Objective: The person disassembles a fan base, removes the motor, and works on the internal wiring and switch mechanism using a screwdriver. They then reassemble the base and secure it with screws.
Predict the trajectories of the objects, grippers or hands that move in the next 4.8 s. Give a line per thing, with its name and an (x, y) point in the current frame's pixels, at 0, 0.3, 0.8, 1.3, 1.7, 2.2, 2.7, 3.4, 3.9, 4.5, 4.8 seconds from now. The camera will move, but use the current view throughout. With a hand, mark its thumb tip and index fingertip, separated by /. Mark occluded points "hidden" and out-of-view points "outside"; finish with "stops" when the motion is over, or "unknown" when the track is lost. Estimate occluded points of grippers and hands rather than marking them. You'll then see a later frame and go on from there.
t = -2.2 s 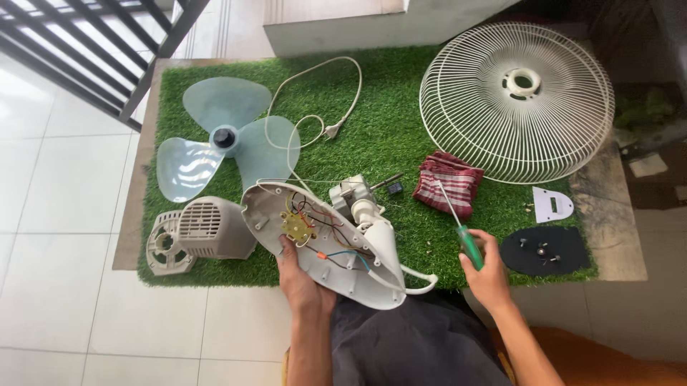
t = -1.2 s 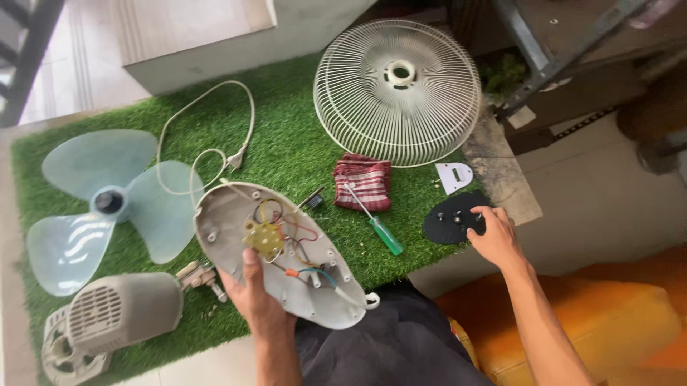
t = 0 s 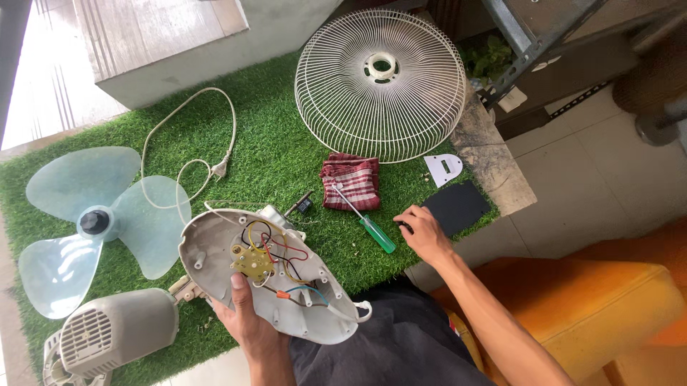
white fan base housing: (265, 276) (263, 275) (269, 268) (293, 268) (289, 279) (292, 275) (288, 279) (286, 281) (293, 272) stops
black base cover plate: (454, 208) (454, 208) (445, 216) (498, 184) (359, 232) (371, 218) (306, 245) (302, 245) (284, 253) (283, 259) (279, 259)
left hand: (236, 279)/(219, 253) (235, 281)/(213, 255) (243, 271)/(222, 247) (262, 259)/(234, 238) (265, 264)/(233, 237) (266, 264)/(234, 235) (235, 274)/(231, 230) (232, 275)/(227, 231) (263, 260)/(228, 230) (264, 265)/(229, 237) (258, 266)/(223, 242)
right hand: (400, 226)/(396, 218) (419, 215)/(415, 200) (467, 207)/(479, 201) (479, 226)/(478, 219) (381, 271)/(371, 260) (388, 252)/(381, 220) (333, 280)/(339, 258) (328, 277)/(334, 259) (315, 287)/(326, 212) (302, 262)/(298, 211) (306, 252)/(298, 215)

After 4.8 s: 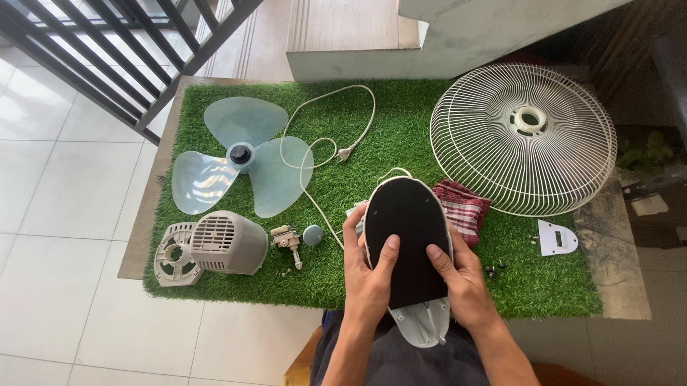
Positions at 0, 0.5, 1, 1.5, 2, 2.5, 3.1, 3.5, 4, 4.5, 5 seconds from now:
white fan base housing: (409, 261) (405, 267) (415, 267) (414, 269) (421, 277) (425, 282) (426, 285) stops
black base cover plate: (407, 242) (403, 250) (414, 254) (412, 256) (421, 263) (426, 268) (428, 271) stops
single screw with black rubber foot: hidden hidden hidden (517, 270) (492, 257) (453, 241) (454, 239) (456, 240) stops
left hand: (396, 239)/(367, 207) (397, 225)/(375, 201) (411, 232)/(387, 203) (409, 236)/(385, 209) (420, 243)/(396, 213) (429, 249)/(403, 216) (430, 252)/(404, 220) (432, 253)/(407, 219) stops
right hand: (431, 248)/(430, 215) (427, 252)/(425, 220) (512, 243)/(505, 225) (504, 269)/(502, 258) (502, 261)/(501, 246) (460, 248)/(457, 231) (459, 245)/(456, 231) (458, 246)/(459, 230) (455, 249)/(457, 229) (453, 251)/(458, 233) (453, 253)/(468, 243)

